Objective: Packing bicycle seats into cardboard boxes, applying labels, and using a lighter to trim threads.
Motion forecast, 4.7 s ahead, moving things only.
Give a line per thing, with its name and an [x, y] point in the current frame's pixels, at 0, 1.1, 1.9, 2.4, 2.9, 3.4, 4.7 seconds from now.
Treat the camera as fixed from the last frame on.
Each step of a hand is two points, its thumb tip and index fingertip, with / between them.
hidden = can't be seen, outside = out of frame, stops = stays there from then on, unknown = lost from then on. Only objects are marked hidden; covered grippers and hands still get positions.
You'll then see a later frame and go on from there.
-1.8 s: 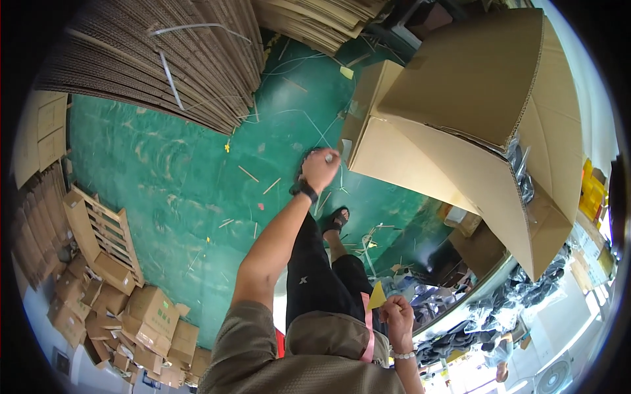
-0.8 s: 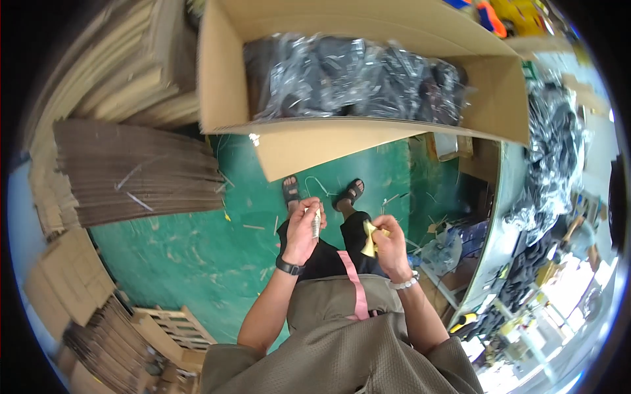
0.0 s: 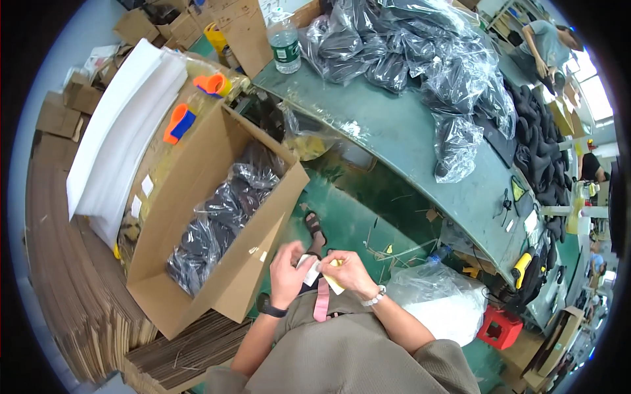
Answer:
white label: [310, 270] [322, 167] [326, 162] [328, 160] [284, 194] [285, 171] [296, 174]
yellow label backing paper: [333, 280] [343, 171] [344, 159] [349, 170] [305, 148] [316, 150] hidden
left hand: [309, 258]/[298, 249] [319, 166]/[320, 167] [325, 139]/[328, 149] [321, 162]/[324, 168] [294, 208]/[293, 207] [276, 186]/[277, 186] [267, 167]/[262, 172]
right hand: [318, 266]/[319, 266] [322, 162]/[321, 165] [335, 146]/[336, 149] [337, 153]/[334, 157] [307, 144]/[305, 144] [325, 150]/[318, 147] [298, 170]/[298, 172]

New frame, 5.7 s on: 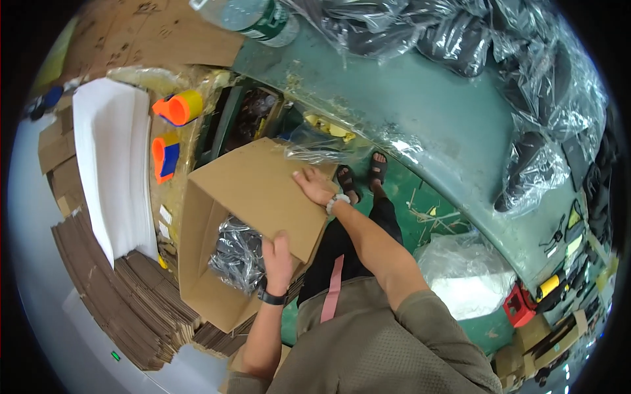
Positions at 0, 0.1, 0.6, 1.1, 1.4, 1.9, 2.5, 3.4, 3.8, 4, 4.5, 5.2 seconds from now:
long cardboard box: [254, 229] [253, 234] [247, 235] [271, 238] [267, 236] [251, 241] [256, 237] stops
white foam sheet: [101, 167] [101, 167] [101, 167] [101, 167] [101, 167] [97, 189] [99, 166] [241, 241] stops
bagged black bicycle seat: [530, 172] [530, 172] [530, 172] [530, 172] [530, 172] [530, 172] [530, 172] [521, 167] [479, 192] [461, 196] [342, 287] [243, 287]
left hand: [282, 234]/[282, 227] [284, 230]/[285, 221] [276, 299]/[269, 289] [268, 287]/[276, 277] [260, 267]/[253, 263] [116, 227]/[106, 226] [135, 225]/[129, 215] [207, 230]/[199, 219] [442, 172]/[457, 174] [417, 192]/[426, 185] [340, 309]/[321, 283] [245, 282]/[247, 287]
right hand: [294, 176]/[306, 169] [302, 173]/[313, 168] [322, 174]/[331, 175] [340, 168]/[339, 165] [361, 174]/[359, 164] [332, 189]/[336, 185] [342, 225]/[350, 216] [491, 182]/[505, 187] [460, 239]/[446, 214] [449, 251]/[434, 239] [543, 65]/[553, 79] [514, 245]/[525, 213]

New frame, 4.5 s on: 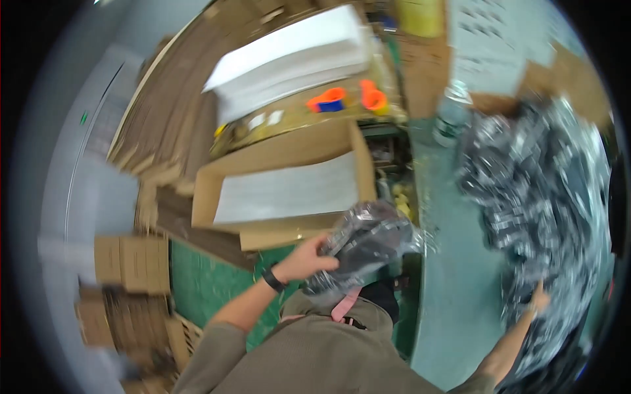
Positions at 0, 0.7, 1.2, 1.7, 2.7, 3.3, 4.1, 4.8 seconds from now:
bagged black bicycle seat: [363, 246] [241, 215] [241, 206] [236, 205] stops
bagged black bicycle seat: hidden [436, 323] [306, 176] [264, 201] hidden hidden [256, 207] [256, 207]
bagged black bicycle seat: hidden hidden hidden hidden [478, 170] [472, 181] [432, 233] [272, 187]
bagged black bicycle seat: hidden hidden hidden hidden [499, 223] [459, 283] [454, 282] [458, 296]
left hand: [338, 263]/[341, 242] [244, 213]/[238, 218] [241, 215]/[235, 214] [240, 201]/[246, 193] [382, 173]/[385, 152] [489, 174]/[473, 159] [437, 229]/[427, 216] [265, 179]/[266, 176]
right hand: [543, 286]/[543, 302] [452, 316]/[469, 308] [290, 186]/[299, 173] [253, 190]/[252, 194] [504, 224]/[514, 238] [462, 285]/[460, 288] [448, 284]/[461, 289] [460, 297]/[469, 307]

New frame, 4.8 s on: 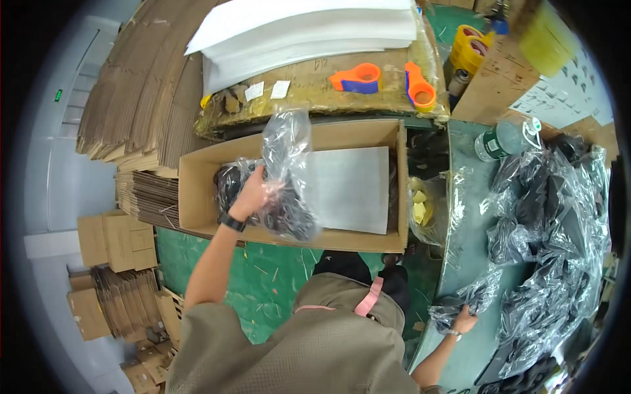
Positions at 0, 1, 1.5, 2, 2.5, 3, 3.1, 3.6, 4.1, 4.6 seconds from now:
bagged black bicycle seat: [288, 192] [298, 189] [269, 185] hidden hidden hidden hidden [273, 186] stops
bagged black bicycle seat: [463, 303] [329, 197] [294, 194] hidden hidden hidden hidden hidden [288, 190] [288, 190]
bagged black bicycle seat: hidden hidden hidden [505, 166] [499, 156] [483, 236] [479, 251] [328, 169] [327, 182] [324, 180]
bagged black bicycle seat: [513, 241] hidden hidden [496, 239] [454, 296] [455, 292] [459, 292] [462, 288] [392, 224] [365, 192]
left hand: [280, 184]/[277, 172] [293, 203]/[299, 200] [286, 202]/[290, 192] [397, 211]/[406, 194] [493, 185]/[487, 168] [473, 251]/[471, 226] [476, 263]/[477, 239] [336, 228]/[351, 220] [333, 227]/[342, 219] [326, 220]/[331, 201]
right hand: [466, 306]/[471, 315] [311, 196]/[325, 185] [279, 200]/[287, 194] [520, 250]/[512, 266] [472, 290]/[473, 295] [473, 283]/[478, 285] [477, 282]/[480, 282] [476, 276]/[487, 280] [383, 213]/[400, 209] [352, 183]/[365, 181]

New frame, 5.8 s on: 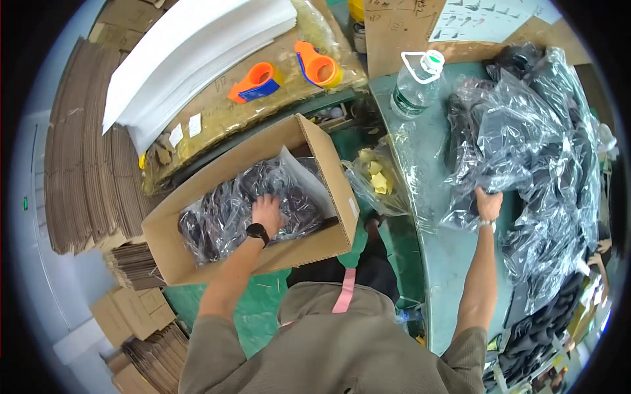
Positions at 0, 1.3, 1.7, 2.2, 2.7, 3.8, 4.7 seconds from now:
bagged black bicycle seat: [217, 227] [217, 227] [217, 227] [217, 227] [217, 227] [217, 227] [210, 237]
bagged black bicycle seat: [268, 187] [253, 194] [253, 194] [253, 194] [259, 197] stops
bagged black bicycle seat: [298, 205] hidden [296, 193] [292, 206] [291, 204] [297, 205] [281, 206]
bagged black bicycle seat: [471, 197] [277, 239] [319, 169] [321, 172] [315, 180] [319, 173] [307, 183]
left hand: [281, 217]/[276, 193] [266, 214]/[265, 197] [304, 217]/[291, 205] [281, 218]/[277, 208] [273, 191]/[259, 171] [306, 186]/[289, 172] [216, 229]/[207, 231]
right hand: [476, 188]/[492, 190] [298, 252]/[300, 212] [321, 191]/[340, 171] [322, 195]/[345, 179] [288, 215]/[301, 201] [310, 173]/[328, 168] [237, 221]/[245, 209]

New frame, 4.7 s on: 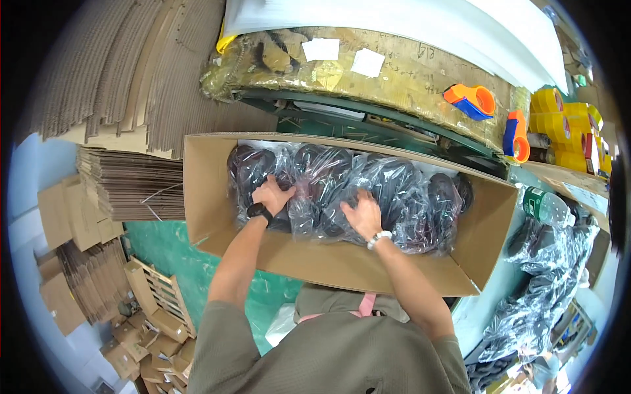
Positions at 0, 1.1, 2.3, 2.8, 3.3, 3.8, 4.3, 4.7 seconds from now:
long cardboard box: [345, 210] [345, 210] [345, 210] [355, 209] [348, 206] [347, 200] stops
bagged black bicycle seat: [355, 205] [337, 203] [363, 198] hidden hidden hidden hidden hidden
left hand: [293, 190]/[271, 184] [354, 201]/[358, 173] [277, 170]/[257, 146] [275, 195]/[251, 166] [250, 275]/[252, 240] [294, 183]/[284, 145] [329, 211]/[324, 180] [328, 203]/[326, 179]
right hand: [347, 203]/[359, 192] [367, 211]/[379, 206] [497, 225]/[507, 220] [488, 215]/[485, 207] [431, 208]/[451, 199] [378, 256]/[379, 232] [381, 251]/[381, 229] [478, 117]/[483, 98]

